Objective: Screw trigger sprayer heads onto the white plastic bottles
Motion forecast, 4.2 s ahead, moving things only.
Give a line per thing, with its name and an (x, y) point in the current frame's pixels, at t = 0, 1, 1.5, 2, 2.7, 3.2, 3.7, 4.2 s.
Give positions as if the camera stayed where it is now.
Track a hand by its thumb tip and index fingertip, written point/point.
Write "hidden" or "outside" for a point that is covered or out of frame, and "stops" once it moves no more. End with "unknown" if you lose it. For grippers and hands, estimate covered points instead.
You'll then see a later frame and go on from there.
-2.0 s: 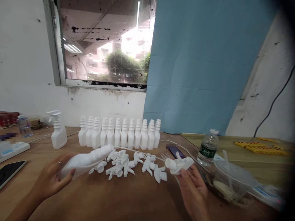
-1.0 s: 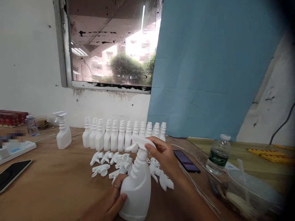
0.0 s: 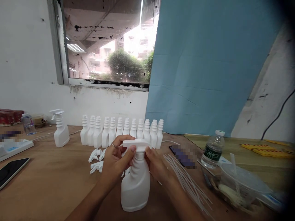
white plastic bottle: (136, 187) (136, 190) (130, 191) (131, 189) (133, 200) (60, 155) (68, 134) (67, 133)
white trigger sprayer head: (137, 146) (139, 148) (137, 149) (136, 149) (136, 161) (51, 127) (64, 114) (63, 114)
left hand: (136, 146)/(132, 141) (138, 147)/(135, 143) (137, 147)/(135, 142) (134, 147)/(132, 139) (124, 218)/(128, 198) (57, 163)/(49, 165) (70, 138)/(61, 139) (69, 137)/(60, 135)
right hand: (144, 147)/(134, 148) (138, 156)/(141, 142) (139, 155)/(136, 152) (138, 157)/(135, 151) (134, 189)/(124, 167) (143, 186)/(139, 183) (142, 196)/(140, 200) (142, 200)/(140, 202)

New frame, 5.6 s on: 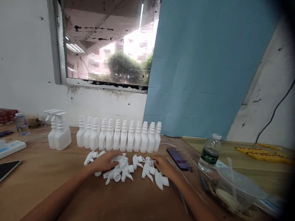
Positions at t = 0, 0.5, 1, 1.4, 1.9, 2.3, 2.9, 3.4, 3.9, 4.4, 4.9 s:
white trigger sprayer head: (117, 163) (116, 167) (125, 202) (122, 202) (125, 202) stops
small white gasket disc: hidden (151, 161) (129, 197) (125, 198) hidden hidden hidden hidden hidden hidden hidden
left hand: (119, 162)/(124, 155) (117, 169)/(121, 160) (128, 206)/(135, 188) (124, 208)/(125, 198) (126, 208)/(126, 203) (126, 212)/(129, 201) (127, 209)/(129, 204) (125, 210)/(131, 202) (124, 210)/(129, 196) (123, 211)/(129, 196) (122, 211)/(126, 196)
right hand: (156, 163)/(151, 162) (153, 159)/(152, 161) (136, 196)/(129, 199) (134, 206)/(125, 206) (134, 207)/(126, 200) (132, 207)/(127, 201) (132, 204)/(128, 205) (129, 208)/(124, 196) (179, 182)/(180, 181) (179, 180)/(178, 186) (149, 160)/(147, 159)

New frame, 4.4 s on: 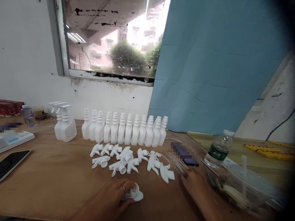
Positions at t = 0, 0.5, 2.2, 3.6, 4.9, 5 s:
white plastic bottle: (86, 127) (86, 127) (86, 127) (86, 127) (94, 145) (95, 145)
white trigger sprayer head: (134, 195) (133, 194) (131, 194) hidden (219, 175) (218, 175)
thin white dip tube: hidden (156, 154) (144, 151) hidden (155, 154) (156, 154)
left hand: (130, 202)/(135, 189) (129, 202)/(132, 188) (129, 206)/(132, 192) (101, 133)/(101, 134) (106, 148)/(112, 138) (107, 149)/(114, 139)
right hand: (185, 174)/(184, 180) (157, 155)/(154, 154) (142, 163)/(140, 179) unknown

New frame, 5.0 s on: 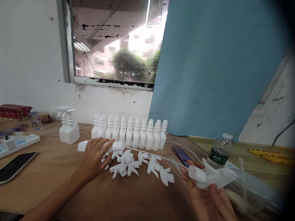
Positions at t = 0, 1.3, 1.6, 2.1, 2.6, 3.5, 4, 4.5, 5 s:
white plastic bottle: (98, 146) (132, 186) (132, 188) (132, 190) (131, 188) (131, 189) (109, 198) (74, 144) (78, 132)
white trigger sprayer head: (212, 176) (136, 144) (136, 145) (135, 145) (135, 145) (135, 146) (109, 157) (68, 119) (73, 112)
left hand: (109, 151)/(115, 141) (129, 159)/(125, 140) (134, 141)/(134, 139) (134, 141)/(133, 141) (134, 142)/(134, 140) (129, 149)/(129, 138) unknown
right hand: (211, 180)/(201, 167) (134, 153)/(134, 144) (135, 155)/(134, 148) (135, 156)/(135, 146) (133, 154)/(132, 149) (128, 158)/(127, 154) (106, 180)/(107, 156) (157, 184)/(151, 177) (156, 186)/(150, 179)

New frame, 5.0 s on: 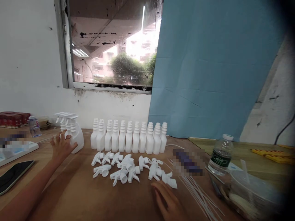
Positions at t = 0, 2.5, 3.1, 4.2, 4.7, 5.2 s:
white trigger sprayer head: (102, 171) (96, 162) (138, 210) (134, 211) (137, 211) (138, 214)
small white gasket disc: hidden (155, 162) (148, 185) (137, 197) (138, 197) hidden
left hand: (76, 140)/(71, 138) (96, 167)/(100, 154) (137, 209)/(139, 184) (137, 211)/(137, 206) stops
right hand: (158, 193)/(151, 186) (159, 166)/(155, 166) (151, 185)/(147, 184) (142, 208)/(136, 204) (142, 206)/(138, 207) (142, 207)/(135, 197)

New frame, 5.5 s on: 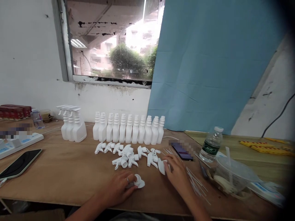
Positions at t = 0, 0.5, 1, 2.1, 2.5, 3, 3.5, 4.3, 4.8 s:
white trigger sprayer head: (138, 182) (137, 183) (137, 184) (135, 181) (134, 182) (132, 182) (132, 181) (156, 182) (208, 172)
thin white dip tube: hidden hidden hidden (145, 140) (139, 150) (136, 150) (133, 150) (158, 152) (173, 150)
left hand: (136, 186)/(134, 184) (135, 188)/(135, 185) (134, 189)/(136, 179) (133, 187)/(136, 174) (134, 187)/(136, 179) (134, 187)/(136, 177) (134, 188)/(135, 179) (112, 131)/(112, 128) (96, 118)/(94, 115)
right hand: (165, 162)/(162, 160) (172, 161)/(170, 163) (178, 165)/(177, 167) (143, 150)/(143, 161) (140, 155)/(140, 166) (138, 152)/(137, 164) (136, 156)/(136, 168) (156, 180)/(157, 170) (192, 166)/(191, 159)

